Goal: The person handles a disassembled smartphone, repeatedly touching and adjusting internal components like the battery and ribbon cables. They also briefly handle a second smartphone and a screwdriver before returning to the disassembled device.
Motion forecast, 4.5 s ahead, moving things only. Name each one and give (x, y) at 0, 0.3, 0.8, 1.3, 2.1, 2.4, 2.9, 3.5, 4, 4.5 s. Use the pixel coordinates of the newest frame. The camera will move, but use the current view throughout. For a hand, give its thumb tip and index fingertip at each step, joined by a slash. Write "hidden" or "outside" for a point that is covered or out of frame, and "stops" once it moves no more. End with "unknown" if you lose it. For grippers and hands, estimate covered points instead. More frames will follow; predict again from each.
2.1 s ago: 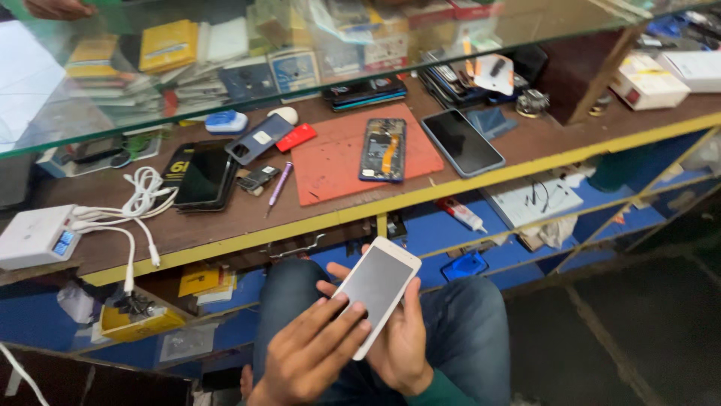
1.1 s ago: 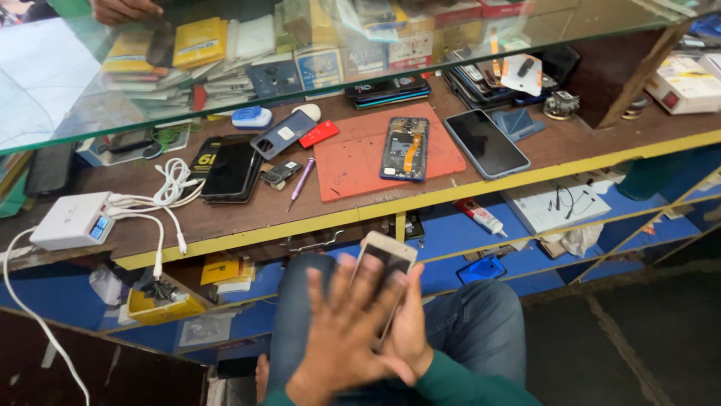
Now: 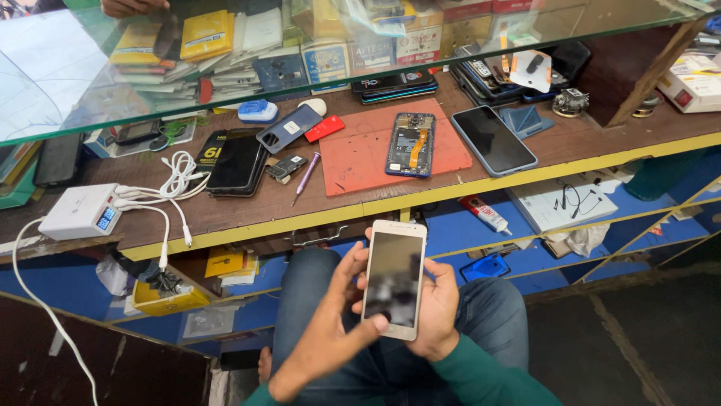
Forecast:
gold and white smartphone: (394, 279) (396, 276) (395, 275) (399, 268) (370, 269) (264, 98) (217, 42) (199, 34) stops
disassembled smartphone with orange ribbon cable: (410, 144) (410, 144) (410, 144) (410, 144) (410, 144) (410, 144) (410, 144) (410, 144) (414, 138) (436, 192)
left hand: (381, 320)/(358, 246) (392, 326)/(356, 248) (387, 328)/(356, 249) (394, 316)/(362, 253) (365, 305)/(343, 237) (265, 151)/(225, 84) (211, 61)/(180, 21) (433, 174)/(399, 155) (436, 170)/(391, 126) (441, 241)/(401, 173)
right hand: (429, 257)/(374, 236) (430, 252)/(369, 232) (430, 252)/(368, 233) (428, 244)/(386, 223) (466, 258)/(412, 215) (456, 246)/(409, 229) (431, 250)/(408, 261) (410, 288)/(396, 305) (442, 346)/(430, 352) (467, 335)/(451, 332)

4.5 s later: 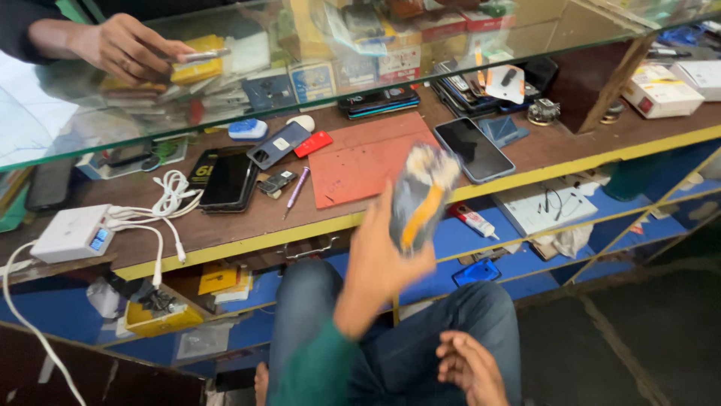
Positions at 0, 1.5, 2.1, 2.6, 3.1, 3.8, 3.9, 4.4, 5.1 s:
disassembled smartphone with orange ribbon cable: (421, 201) (434, 332) (452, 307) (470, 233) (473, 238) (471, 242) (472, 241) (493, 251) (487, 251)
left hand: (428, 247)/(387, 183) (422, 358)/(422, 332) (442, 345)/(430, 295) (463, 310)/(436, 221) (461, 316)/(428, 232) (450, 300)/(428, 234) (447, 298)/(429, 235) (454, 303)/(449, 243) (453, 303)/(445, 243)
right hand: (461, 340)/(445, 338) (450, 354)/(439, 335) (466, 300)/(454, 292) (493, 222)/(471, 204) (496, 234)/(473, 209) (512, 237)/(471, 220) (511, 236)/(472, 220) (503, 235)/(484, 216) (485, 238)/(478, 219)

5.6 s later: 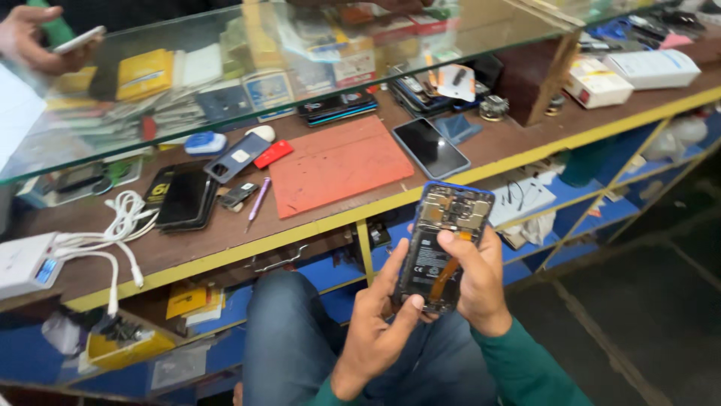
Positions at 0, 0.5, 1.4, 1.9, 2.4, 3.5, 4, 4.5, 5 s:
disassembled smartphone with orange ribbon cable: (444, 248) (420, 235) (398, 209) (369, 231) (392, 209) (417, 250) (383, 278) stops
left hand: (417, 300)/(402, 243) (406, 291)/(382, 235) (384, 276)/(356, 225) (367, 274)/(352, 226) (376, 275)/(356, 229) (402, 305)/(388, 240) (384, 283)/(371, 263) (377, 279)/(341, 245) (372, 281)/(372, 259)
right hand: (446, 233)/(434, 212) (424, 249)/(413, 226) (430, 231)/(425, 202) unknown

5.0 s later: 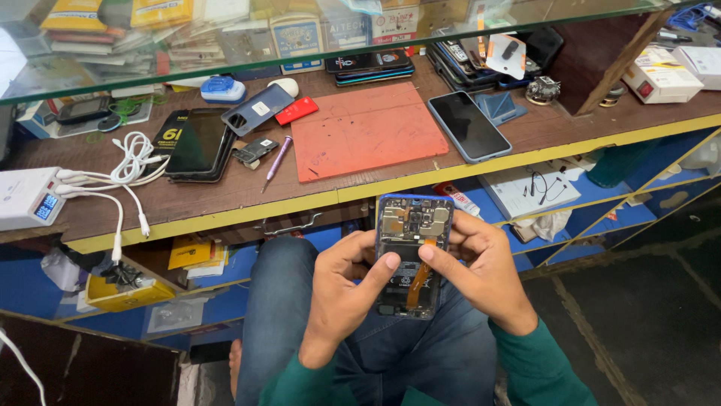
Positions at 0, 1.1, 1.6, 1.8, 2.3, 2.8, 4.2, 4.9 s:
left hand: (395, 261)/(397, 238) (394, 258)/(399, 235) (402, 263)/(392, 249) (401, 262)/(392, 248) (402, 270)/(395, 259) (404, 268)/(376, 227) (421, 268)/(413, 242) (416, 264)/(411, 238)
right hand: (425, 251)/(417, 223) (431, 243)/(417, 220) (418, 250)/(407, 226) (414, 251)/(406, 225) (411, 262)/(409, 234) (426, 249)/(412, 225) (440, 252)/(442, 243) (443, 251)/(450, 246)

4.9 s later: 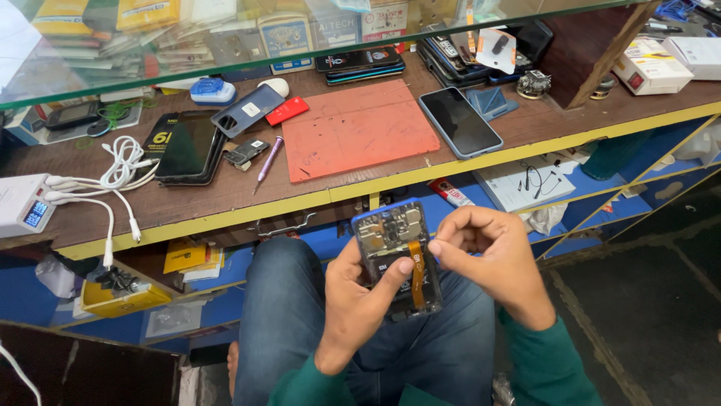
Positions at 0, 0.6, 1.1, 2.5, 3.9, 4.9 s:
disassembled smartphone with orange ribbon cable: (398, 259) (392, 258) (392, 259) (394, 260) (465, 213) (444, 225)
black smartphone with purple screen: (187, 148) (187, 148) (187, 148) (187, 148) (192, 137) (239, 58)
left hand: (408, 262)/(403, 236) (401, 261)/(396, 233) (401, 260)/(396, 234) (402, 260)/(397, 230) (226, 162)/(154, 130) (254, 140)/(199, 31)
right hand: (436, 248)/(443, 243) (433, 250)/(424, 222) (431, 249)/(433, 235) (420, 261)/(416, 218) (484, 220)/(474, 187) (462, 228)/(451, 196)

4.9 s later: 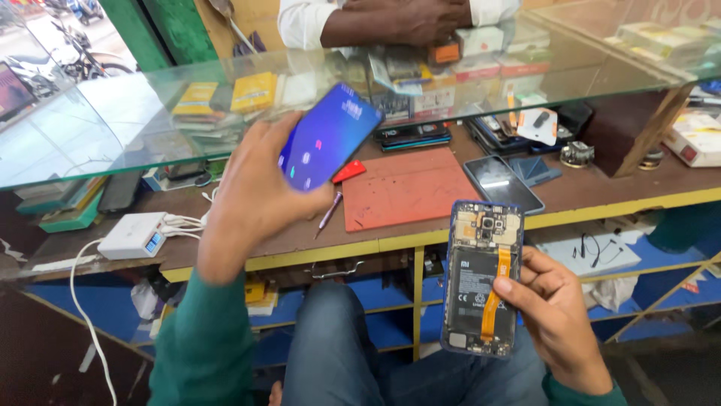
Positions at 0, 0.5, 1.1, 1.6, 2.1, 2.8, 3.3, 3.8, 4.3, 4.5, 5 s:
disassembled smartphone with orange ribbon cable: (483, 279) (471, 284) (454, 295) (448, 279) (443, 277) (461, 270) (468, 273) (486, 269) (504, 280) (503, 281) (496, 284)
black smartphone with purple screen: (326, 138) (338, 91) (347, 93) (356, 97) (356, 97) hidden hidden hidden hidden hidden hidden
left hand: (325, 193)/(296, 117) (337, 111)/(321, 94) (345, 93)/(318, 54) (423, 285)/(418, 245) (438, 305)/(437, 267) (450, 319)/(456, 284) (444, 343)/(459, 281) (456, 326)/(451, 269) (462, 324)/(459, 291) stops
right hand: (501, 282)/(491, 252) (487, 282)/(473, 255) (471, 290)/(455, 266) (463, 289)/(458, 256) (457, 292)/(455, 255) (459, 293)/(472, 237) (470, 296)/(486, 235) (505, 276)/(485, 225) (537, 265)/(502, 235) (532, 266)/(505, 234) (512, 269)/(504, 237)

